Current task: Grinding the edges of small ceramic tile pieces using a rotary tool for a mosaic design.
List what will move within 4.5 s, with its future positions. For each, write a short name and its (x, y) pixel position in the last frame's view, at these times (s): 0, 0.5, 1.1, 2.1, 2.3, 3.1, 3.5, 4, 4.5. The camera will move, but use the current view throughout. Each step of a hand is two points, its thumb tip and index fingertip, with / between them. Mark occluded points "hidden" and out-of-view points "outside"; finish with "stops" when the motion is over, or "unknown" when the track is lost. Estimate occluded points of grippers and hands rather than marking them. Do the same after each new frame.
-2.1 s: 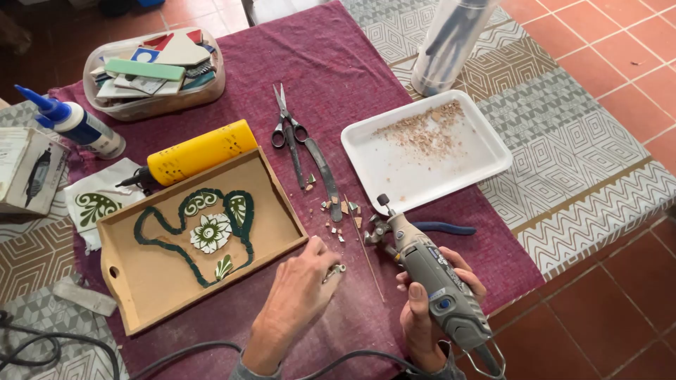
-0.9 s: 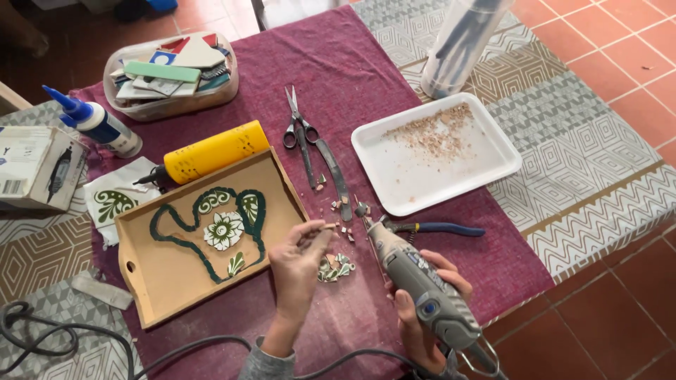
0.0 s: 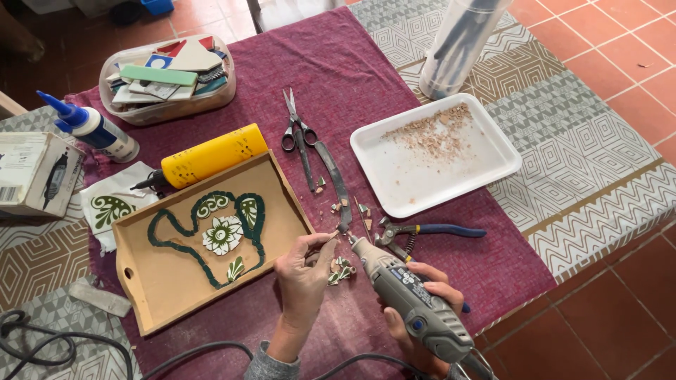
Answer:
left hand: (335, 245)/(332, 237) (337, 244)/(331, 237) (334, 241)/(327, 236) (335, 244)/(301, 225) (334, 245)/(301, 225) (333, 246)/(298, 219) (335, 246)/(300, 219) (333, 244)/(299, 219) (333, 244)/(303, 224)

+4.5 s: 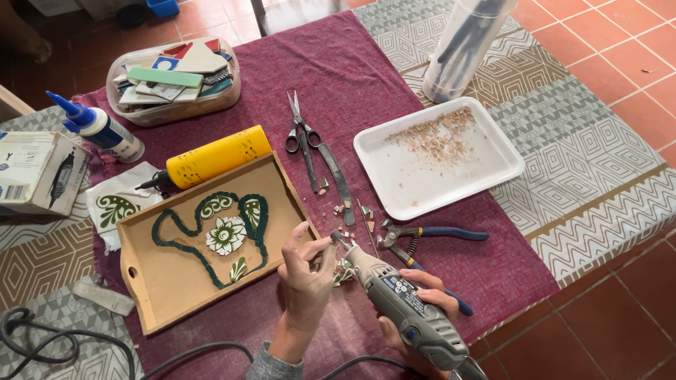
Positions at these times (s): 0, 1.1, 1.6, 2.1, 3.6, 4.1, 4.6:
gray rotary tool: (407, 308) (413, 303) (411, 303) (408, 307) (419, 297) (413, 305) (414, 303)
left hand: (336, 246)/(306, 225) (334, 244)/(305, 226) (335, 246)/(304, 226) (333, 244)/(303, 223) (336, 244)/(332, 231) (339, 247)/(337, 240) (337, 245)/(337, 237)
right hand: (379, 321)/(421, 293) (386, 317)/(430, 289) (385, 319)/(428, 290) (381, 321)/(423, 293) (393, 306)/(436, 282) (386, 320)/(430, 292) (388, 317)/(431, 290)

